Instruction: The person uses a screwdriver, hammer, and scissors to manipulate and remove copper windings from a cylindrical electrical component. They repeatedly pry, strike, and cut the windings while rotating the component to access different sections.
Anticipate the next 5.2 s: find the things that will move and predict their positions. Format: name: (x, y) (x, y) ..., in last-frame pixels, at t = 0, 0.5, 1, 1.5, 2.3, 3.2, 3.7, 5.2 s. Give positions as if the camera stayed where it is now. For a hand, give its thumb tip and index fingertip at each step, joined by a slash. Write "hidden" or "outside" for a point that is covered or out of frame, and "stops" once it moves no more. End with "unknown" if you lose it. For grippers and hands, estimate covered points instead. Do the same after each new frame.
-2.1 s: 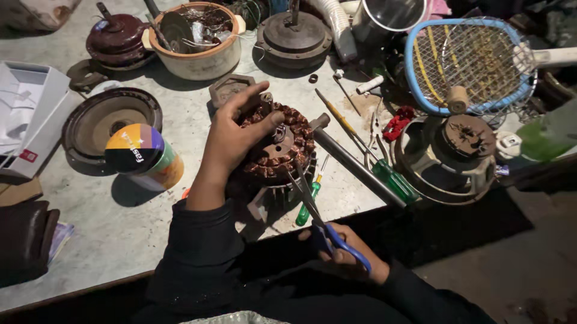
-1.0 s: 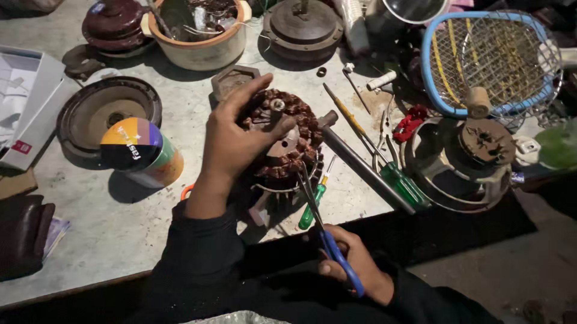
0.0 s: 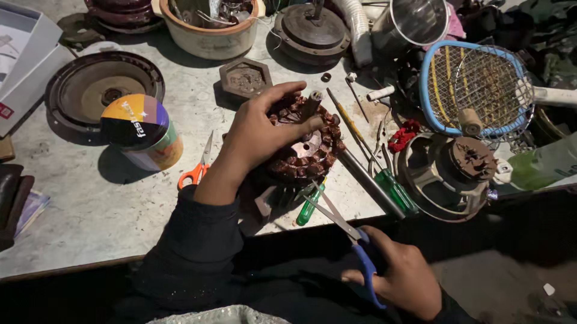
blue-handled scissors: (353, 236) (370, 229) (370, 216) (356, 217) (354, 215) (350, 214) (346, 208) (339, 211)
left hand: (319, 128)/(304, 87) (320, 126)/(304, 89) (317, 122)/(301, 90) (320, 123)/(302, 92) (323, 129)/(310, 94) (321, 127)/(309, 94) (310, 120)/(304, 91) (302, 115)/(308, 93)
right hand: (347, 277)/(363, 224) (361, 275)/(383, 219) (386, 268)/(389, 198) (341, 255)/(353, 210) (394, 237)/(339, 242) (378, 239)/(338, 243) (374, 227)/(344, 247) (354, 236)/(326, 246)

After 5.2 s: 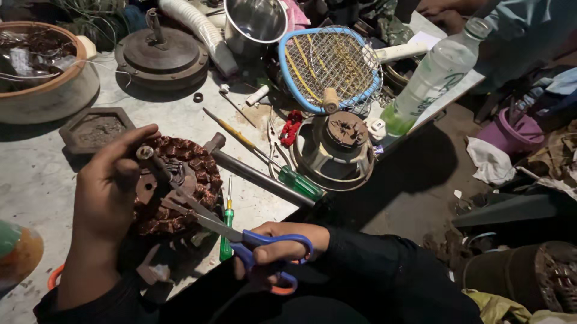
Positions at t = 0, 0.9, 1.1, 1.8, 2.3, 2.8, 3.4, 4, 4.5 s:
right hand: (255, 257)/(241, 276) (255, 269)/(254, 271) (257, 263)/(247, 272) (262, 261)/(254, 280) (250, 274)/(258, 273) (291, 254)/(233, 262) (280, 232)/(233, 261) (272, 259)/(252, 265) (251, 237)/(232, 277)

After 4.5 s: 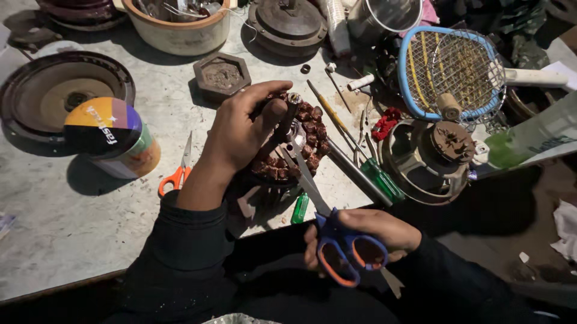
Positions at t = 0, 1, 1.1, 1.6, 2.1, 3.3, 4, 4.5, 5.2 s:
blue-handled scissors: (325, 212) (326, 210) (325, 208) (325, 206) (323, 207) (320, 214) (371, 197) (334, 119) (337, 120)
small green screwdriver with yellow collar: (301, 203) (301, 203) (301, 203) (301, 203) (301, 203) (301, 203) (301, 203) (301, 203) (318, 185)
left hand: (282, 107)/(284, 86) (285, 109)/(285, 87) (284, 108)/(284, 88) (287, 111)/(285, 87) (289, 112)/(286, 88) (300, 128)/(285, 89) (302, 133)/(292, 93) (291, 140)/(287, 92) (292, 149)/(293, 100)
right hand: (342, 210)/(308, 238) (327, 220)/(319, 239) (324, 225)/(313, 238) (317, 213)/(329, 236) (319, 214)/(329, 237) (305, 225)/(308, 230) (367, 211)/(368, 188) (346, 170)/(358, 146) (319, 203)/(322, 192)

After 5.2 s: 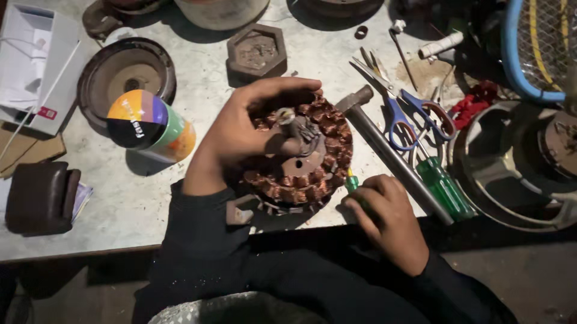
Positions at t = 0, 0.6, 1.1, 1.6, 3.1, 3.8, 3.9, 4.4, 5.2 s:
orange-handled scissors: (155, 187) (155, 187) (194, 178) (173, 191) (321, 270) (334, 258) (337, 255) (336, 248) (381, 251)
small green screwdriver with yellow collar: (352, 184) (349, 186) (346, 189) (364, 204) stops
left hand: (299, 152)/(311, 86) (277, 106)/(268, 51) (222, 186)/(208, 166) (180, 180)/(167, 175) (288, 298)/(290, 291) (299, 285)/(304, 274) (305, 286)/(309, 276) (314, 289)/(317, 274) (401, 281)/(398, 253)
right hand: (348, 207)/(354, 194) (354, 192)/(358, 184) (359, 190)/(362, 183) (368, 197)/(372, 190) (336, 245)/(322, 233) (349, 230)/(333, 229) (352, 227)/(336, 226) (354, 209)/(342, 207) (333, 260)/(323, 230)

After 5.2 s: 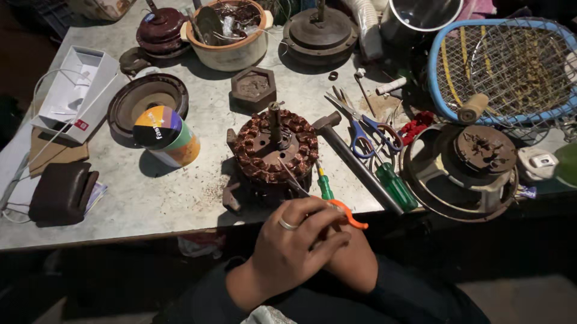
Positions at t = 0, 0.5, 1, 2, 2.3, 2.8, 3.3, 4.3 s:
copper-wound motor stator: (276, 148) (276, 148) (276, 148) (268, 151) (265, 157) (264, 158) (271, 158) (271, 158)
orange-handled scissors: (325, 202) (329, 191) (300, 210) (244, 209) (225, 210) (231, 209) (224, 210) (213, 212)
metal claw hammer: (352, 162) (352, 162) (352, 162) (352, 162) (352, 162) (352, 162) (348, 156) (379, 158)
left hand: (346, 235)/(339, 206) (353, 224)/(359, 195) (316, 234)/(317, 221) (253, 231)/(249, 217) (220, 232)/(229, 212) (227, 232)/(237, 218) (218, 220)/(231, 220) (207, 246)/(217, 211)
right hand: (307, 246)/(299, 218) (306, 246)/(298, 220) (330, 146)/(333, 115) (276, 127)/(275, 105) (275, 133)/(275, 112) (272, 135)/(272, 115) (356, 165)/(366, 140) (380, 215)/(392, 170)

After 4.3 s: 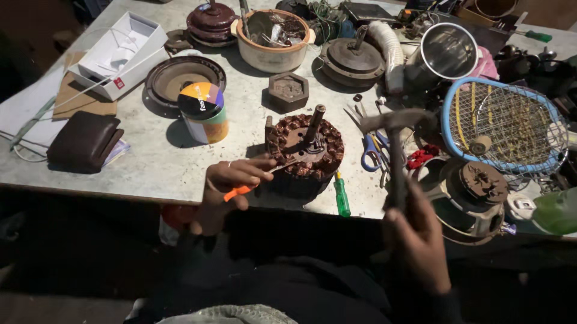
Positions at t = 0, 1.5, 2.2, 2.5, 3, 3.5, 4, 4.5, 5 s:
orange-handled scissors: (254, 181) (268, 177) (261, 178) (261, 175) (258, 179) (249, 176) (247, 171) (241, 165) (239, 168)
metal claw hammer: (397, 167) (438, 156) (365, 172) (340, 177) (358, 176) (353, 171) (353, 170) (354, 172) (359, 154)
left hand: (244, 209)/(257, 181) (242, 199)/(247, 192) (234, 184)/(244, 182) (236, 182)/(242, 176) (236, 189)/(251, 175) (214, 177)/(231, 168) (238, 181)/(249, 176) (228, 160)/(240, 173) (224, 163)/(240, 169)
right hand: (391, 213)/(404, 180) (414, 218)/(447, 176) (388, 232)/(378, 181) (352, 225)/(347, 183) (364, 222)/(369, 182) (363, 222)/(364, 179) (359, 218)/(365, 180) (370, 226)/(376, 185) (379, 219)/(378, 174)

